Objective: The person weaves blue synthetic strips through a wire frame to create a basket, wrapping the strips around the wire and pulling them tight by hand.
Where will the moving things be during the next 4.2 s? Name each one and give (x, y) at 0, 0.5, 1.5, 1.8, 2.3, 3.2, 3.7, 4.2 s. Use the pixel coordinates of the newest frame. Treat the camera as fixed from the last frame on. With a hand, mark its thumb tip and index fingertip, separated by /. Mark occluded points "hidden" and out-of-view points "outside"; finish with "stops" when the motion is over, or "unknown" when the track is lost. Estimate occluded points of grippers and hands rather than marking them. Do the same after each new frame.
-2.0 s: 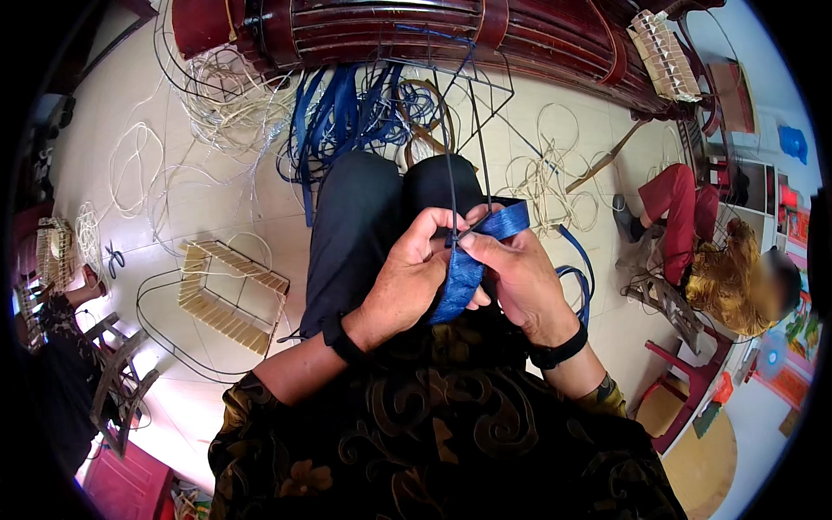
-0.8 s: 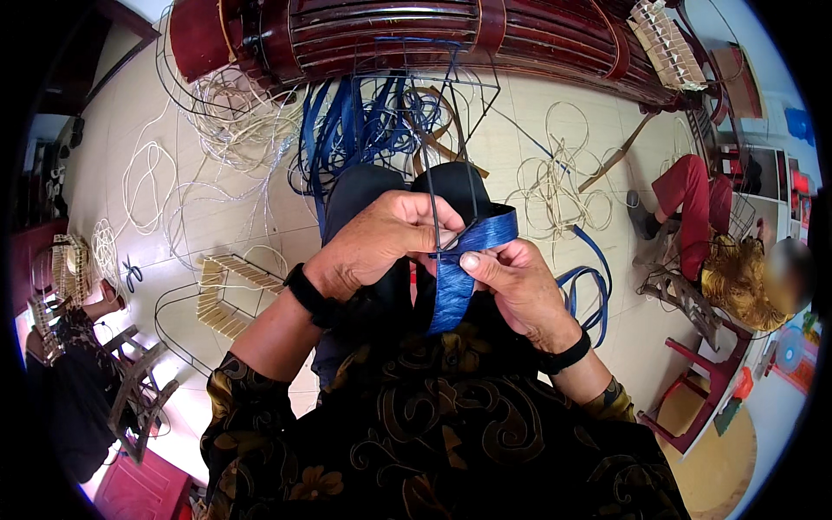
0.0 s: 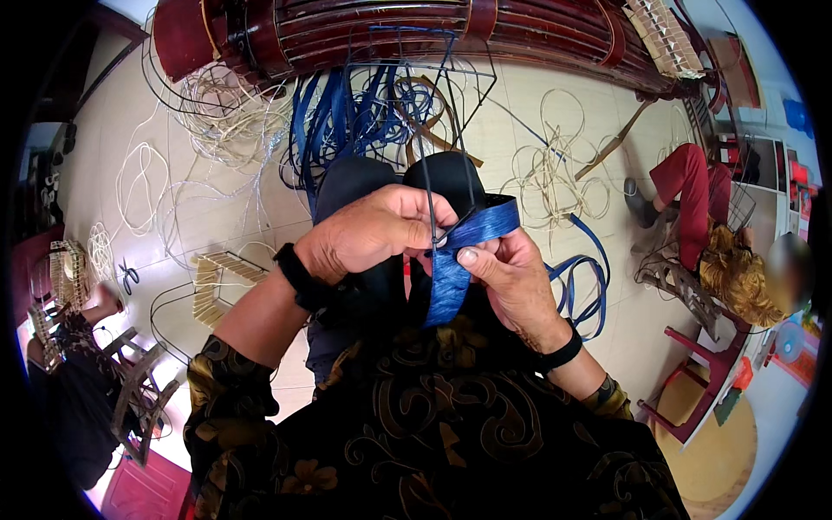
black wire basket frame with blue-wrapped handle: (447, 214) (447, 212) (417, 214) (423, 215) (409, 219) (402, 221) stops
long blue weaving strip: (489, 221) (486, 221) (373, 224) (373, 233) (356, 224) (320, 259) (330, 242) (330, 253)
left hand: (444, 233)/(452, 235) (414, 230)/(433, 252) (304, 207)/(301, 241) (347, 213)/(346, 249) (314, 207)/(306, 225) (353, 258)/(343, 271) (152, 273)/(176, 294) (303, 262)/(304, 276)
right hand: (462, 253)/(462, 226) (469, 250)/(459, 243) (415, 296)/(416, 300) (403, 286)/(408, 301) (428, 251)/(397, 283) (415, 241)/(399, 292) (419, 242)/(408, 295) (413, 245)/(408, 274)

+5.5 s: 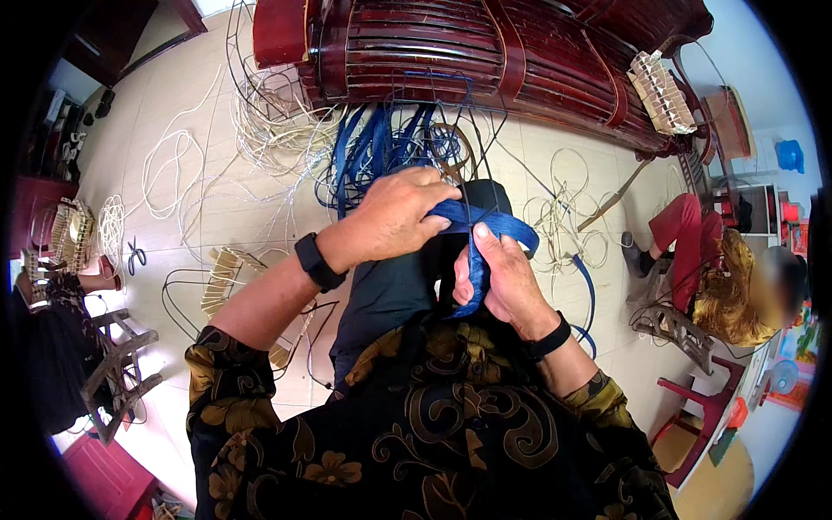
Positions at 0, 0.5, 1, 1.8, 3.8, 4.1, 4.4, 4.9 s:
long blue weaving strip: (455, 213) (367, 225) (361, 229) (388, 223) (318, 223) (367, 229) (333, 220) (296, 225)
left hand: (440, 222)/(455, 195) (107, 227)/(101, 222) (444, 246)/(458, 204) (257, 182)/(246, 150) (68, 259)/(67, 263) (206, 151)/(192, 130) (435, 243)/(456, 205) (150, 164)/(133, 152)
right hand: (481, 224)/(467, 262) (485, 224)/(476, 247) (484, 224)/(475, 248) (488, 223)/(478, 244) (482, 222)/(471, 240) (488, 221)/(481, 238) (479, 222)/(469, 240) (475, 224)/(466, 236)

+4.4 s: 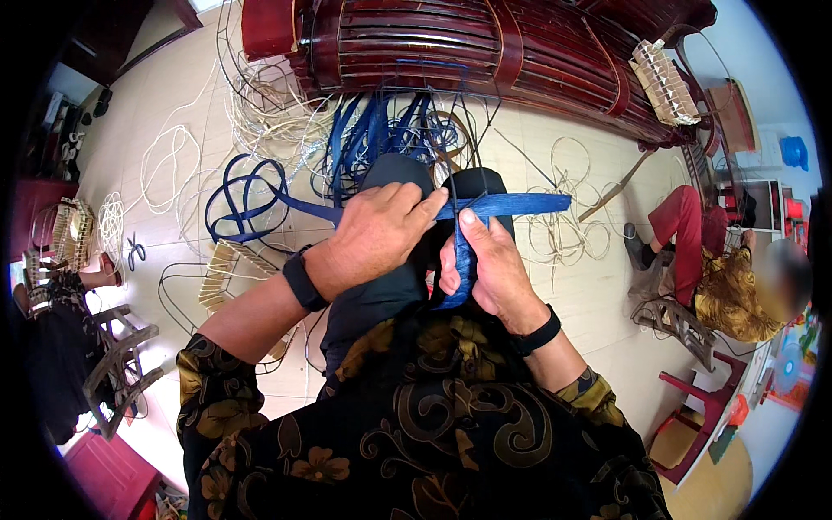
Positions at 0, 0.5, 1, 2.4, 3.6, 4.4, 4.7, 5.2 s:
black wire basket frame with blue-wrapped handle: (460, 201) (461, 203) (459, 203) (442, 203) (479, 197) (469, 191) (471, 200) (469, 226)
long blue weaving strip: (318, 211) (280, 216) (379, 193) (366, 203) (422, 147) (432, 148) (447, 148) (428, 180)
left hand: (424, 232)/(444, 192) (142, 161)/(125, 151) (438, 194)/(456, 207) (417, 204)/(424, 229) (468, 181)/(438, 203) (454, 182)/(474, 186) (451, 194)/(475, 204) (460, 222)/(482, 234)
right hand: (469, 210)/(460, 229) (464, 212)/(455, 225) (453, 221)/(439, 221) (458, 218)/(456, 241) (460, 211)/(495, 216) (476, 197)/(492, 216) (491, 211)/(491, 222) (474, 200)/(486, 195)

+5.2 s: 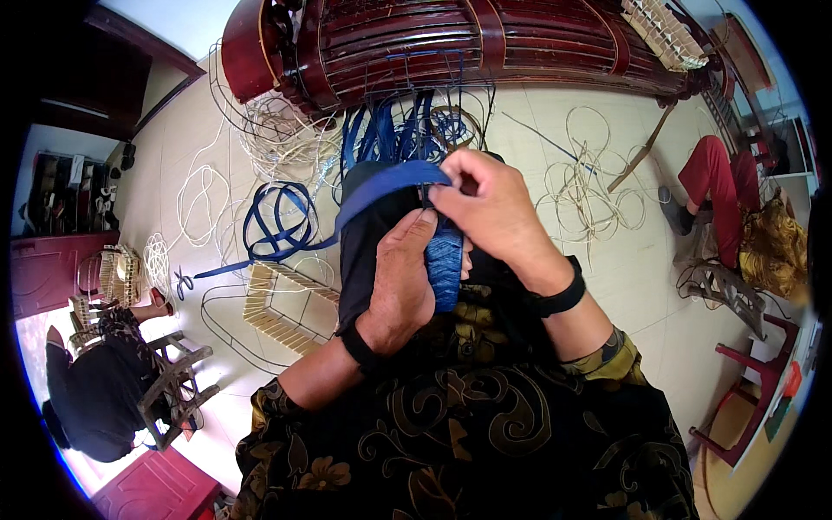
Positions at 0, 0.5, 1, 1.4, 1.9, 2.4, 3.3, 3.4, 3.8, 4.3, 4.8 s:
black wire basket frame with blue-wrapped handle: (439, 214) (425, 208) (408, 208) (411, 210) (414, 212) (415, 207) (415, 208) (414, 207) (410, 203) stops
long blue weaving strip: (390, 179) (435, 175) (382, 169) (383, 165) (386, 164) (386, 161) (417, 133) (384, 123) (397, 144) (412, 128) (382, 138)
left hand: (429, 212)/(454, 220) (408, 199)/(440, 209) (382, 194)/(414, 204) (387, 197)/(419, 208) (391, 200)/(422, 211) (392, 197)/(421, 215) (398, 194)/(426, 215) (397, 194)/(426, 215) (391, 190)/(429, 209) (411, 197)/(426, 205) (416, 199)/(427, 206)
right hand: (438, 189)/(453, 181) (492, 160)/(474, 167) (443, 221)/(439, 205) (431, 220)/(431, 208) (434, 227)/(435, 218) (434, 196)/(433, 183) (434, 148)/(416, 134) (430, 123)/(407, 107) (419, 175)/(416, 149) (435, 154)/(433, 137) (440, 180)/(445, 167)

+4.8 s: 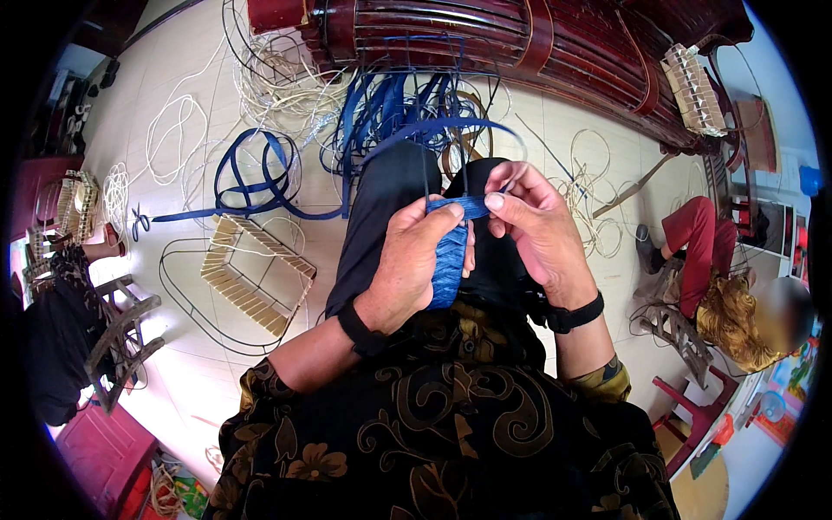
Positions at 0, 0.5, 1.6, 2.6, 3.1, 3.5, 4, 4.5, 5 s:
black wire basket frame with blue-wrapped handle: (447, 205) (450, 203) (452, 202) (455, 202) (451, 205) (430, 205) (430, 209) (451, 226) (442, 247)
long blue weaving strip: (435, 126) (488, 152) (409, 205) (417, 206) (411, 201) (394, 198) (393, 203) (406, 215) (405, 238)
left hand: (456, 206)/(463, 215) (468, 221)/(474, 215) (460, 204)/(471, 210) (463, 209)/(471, 211) (449, 209)/(466, 228) (434, 212)/(447, 227) (436, 224)/(450, 234) (437, 238)/(458, 235) (433, 260)/(449, 240)
right hand: (493, 196)/(497, 181) (476, 199)/(486, 194) (484, 214)/(464, 190) (479, 209)/(485, 202) (470, 224)/(466, 217) (458, 217)/(440, 208) (448, 225)/(444, 227) (482, 243)/(473, 237) (484, 270)/(484, 270)

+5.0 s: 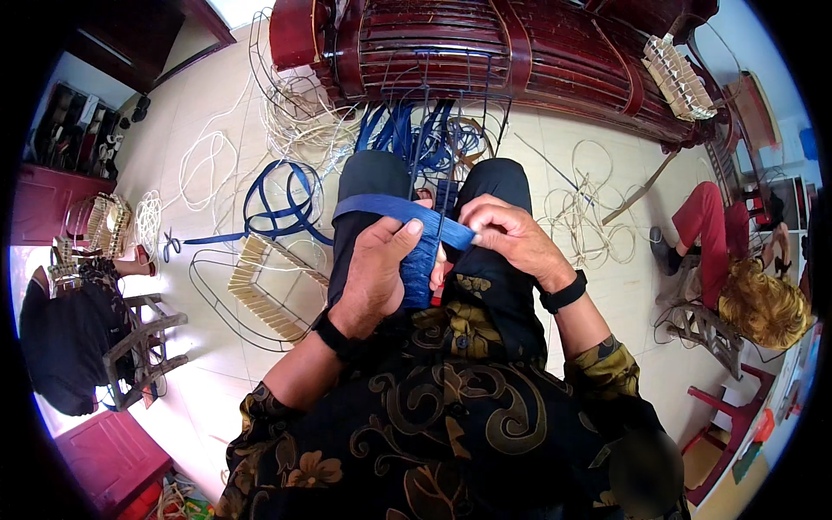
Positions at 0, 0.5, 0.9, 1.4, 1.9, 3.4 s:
black wire basket frame with blue-wrapped handle: (426, 211) (435, 216) (439, 216) (438, 206) (434, 210) (447, 212)
long blue weaving strip: (397, 208) (469, 235) (469, 232) (404, 211) (475, 228) (482, 238)
left hand: (417, 219)/(433, 208) (426, 221)/(444, 211) (432, 222)/(450, 213) (440, 226)/(451, 212) (444, 233)/(453, 207) (446, 240)/(464, 210)
right hand: (469, 235)/(470, 237) (512, 243)/(505, 253) (498, 242)/(505, 246) (469, 240)/(478, 239) (507, 252)/(512, 236) (516, 251)/(517, 256)

